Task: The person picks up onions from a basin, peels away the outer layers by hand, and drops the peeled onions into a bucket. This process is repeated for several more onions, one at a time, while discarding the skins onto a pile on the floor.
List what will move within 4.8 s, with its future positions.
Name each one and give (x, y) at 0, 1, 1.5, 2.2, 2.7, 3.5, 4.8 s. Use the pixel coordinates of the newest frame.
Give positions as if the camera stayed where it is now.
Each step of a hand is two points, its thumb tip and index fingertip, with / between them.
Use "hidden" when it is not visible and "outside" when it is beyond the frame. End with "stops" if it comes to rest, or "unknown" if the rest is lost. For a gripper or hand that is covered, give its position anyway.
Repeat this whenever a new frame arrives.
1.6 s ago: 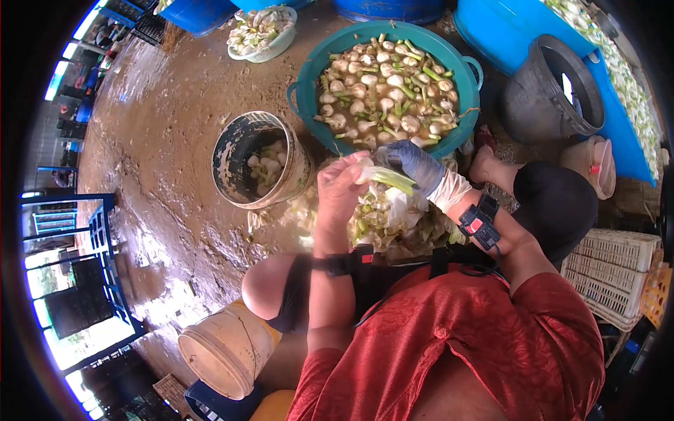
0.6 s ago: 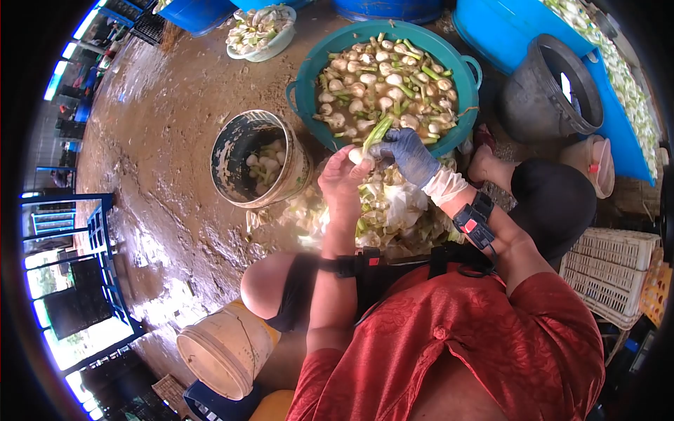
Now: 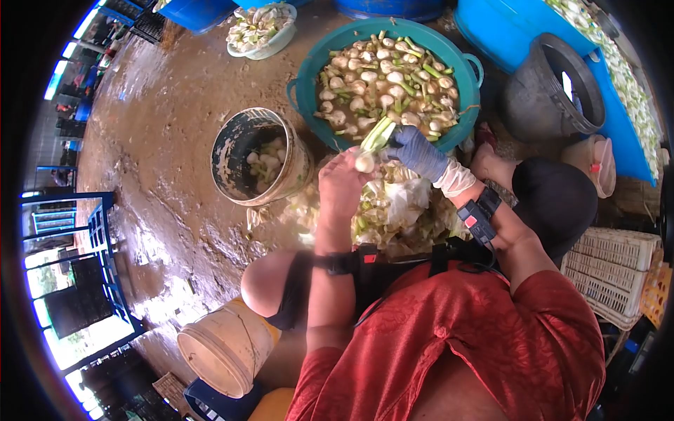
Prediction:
white onion with long green stalk: (366, 158) (376, 168) (349, 153) (346, 152) (354, 155) (348, 161) (255, 176)
small paring knife: hidden (380, 140) (373, 150) (374, 153) (374, 149) hidden hidden
left hand: (349, 154)/(359, 150) (365, 160)/(375, 143) (342, 158)/(346, 147) (334, 157)/(341, 149) (345, 155)/(350, 141) (340, 155)/(349, 150) (325, 143)/(328, 140)
right hand: (380, 155)/(375, 143) (387, 147)/(382, 143) (369, 164)/(362, 141) (380, 164)/(379, 154) (368, 157)/(365, 145) (371, 167)/(368, 162) (351, 129)/(343, 112)

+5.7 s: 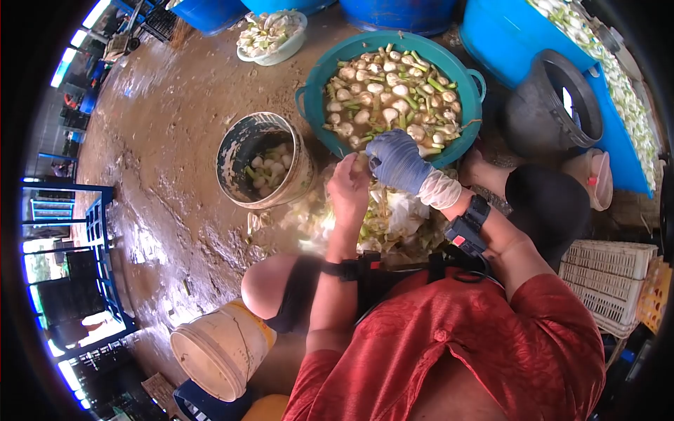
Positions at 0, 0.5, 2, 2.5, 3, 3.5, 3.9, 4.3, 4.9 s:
small white onion: (360, 164) (364, 167) (375, 168) (363, 169) (363, 168) (364, 177) (367, 168) (376, 180) (354, 170)
left hand: (364, 170)/(352, 153) (370, 171)/(359, 158) (371, 169)/(372, 160) (363, 173)/(366, 160) (368, 172)/(366, 154) (356, 179)/(364, 160) (373, 176)/(361, 149) (386, 190)/(366, 154) (357, 173)/(335, 155)
right hand: (374, 158)/(375, 154) (375, 163)/(378, 157) (385, 163)/(380, 165) (392, 154)/(379, 153) (377, 173)/(381, 169) (404, 148)/(395, 153) (384, 176)/(380, 161) (380, 175)/(378, 163) (379, 168)/(379, 167)

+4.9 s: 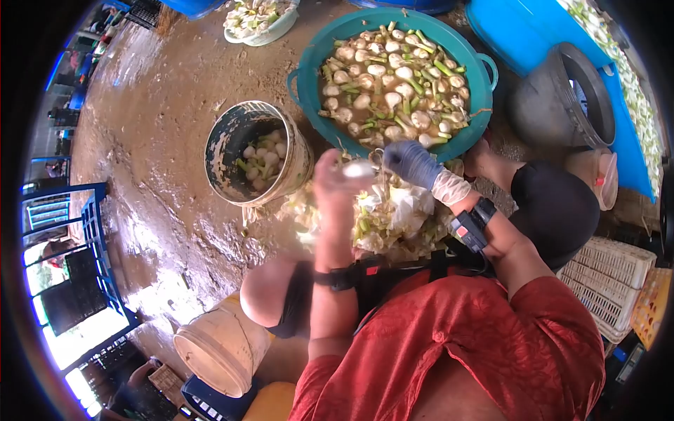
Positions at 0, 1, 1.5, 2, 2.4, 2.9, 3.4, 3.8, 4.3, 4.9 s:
white onion with short green stem: hidden (347, 149) (358, 159) (365, 165) (362, 170) (375, 179) (370, 182) (375, 178) (365, 177) (367, 174)
left hand: (359, 175)/(334, 152) (343, 155)/(342, 144) (359, 168)/(350, 156) (354, 167)/(362, 155) (363, 166)/(371, 166) (382, 181)/(379, 164) (366, 167)/(374, 168) (359, 167)/(370, 162) (339, 177)/(356, 159) (364, 180)/(368, 160)
right hand: (383, 164)/(383, 162) (355, 154)/(346, 136) (375, 152)/(374, 148) (400, 140)/(393, 147) (373, 169)/(375, 163) (382, 194)/(376, 182) (381, 173)/(376, 169) (382, 189)/(374, 172) (400, 158)/(396, 160) (391, 181)/(387, 156)

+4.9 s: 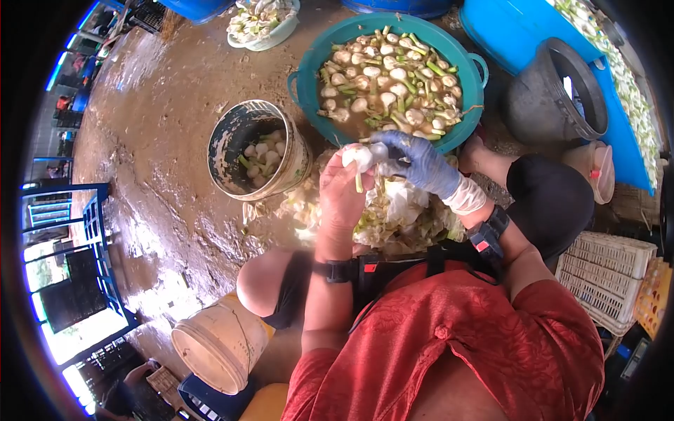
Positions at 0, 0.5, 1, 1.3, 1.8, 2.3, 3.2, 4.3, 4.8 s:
white onion with short green stem: (358, 159) (364, 157) (369, 164) (369, 165) (372, 170) (373, 170) (366, 182) hidden hidden
large pale onion: (340, 115) (340, 115) (340, 115) (340, 115) (340, 115) (340, 115) (340, 115) hidden (348, 130)
small paring knife: hidden hidden (363, 152) (367, 150) (366, 154) (367, 154) (368, 176) hidden hidden
left hand: (355, 162)/(359, 145) (360, 166)/(367, 145) (377, 171)/(370, 159) (381, 173)/(371, 162) (378, 175)/(370, 164) (381, 178)/(372, 164) (356, 161)/(370, 171) (291, 149)/(309, 142) (322, 148)/(317, 142)
right hand: (381, 165)/(377, 143) (389, 163)/(386, 158) (384, 160)/(378, 149) (392, 153)/(387, 149) (390, 162)/(386, 156) (390, 164)/(387, 159) (379, 181)/(373, 167) (334, 120)/(336, 108) (348, 131)/(344, 121)

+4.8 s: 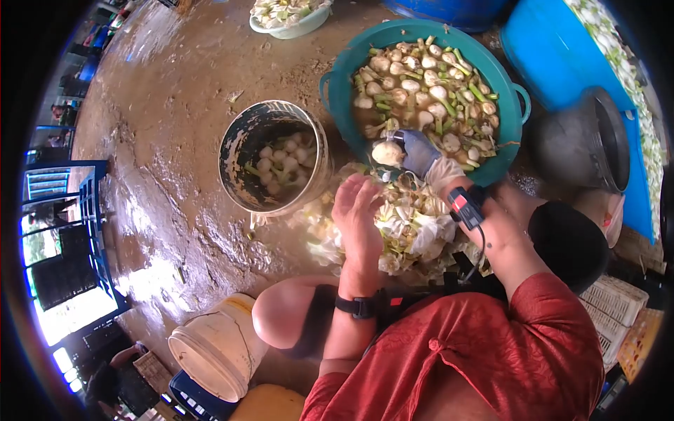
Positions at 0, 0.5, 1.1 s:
large pale onion: (386, 154) (389, 187) (401, 199)
left hand: (368, 184)/(360, 173) (401, 198)/(385, 177) (415, 213)/(400, 196)
right hand: (386, 154)/(382, 142) (412, 183)/(409, 167) (422, 190)/(424, 186)

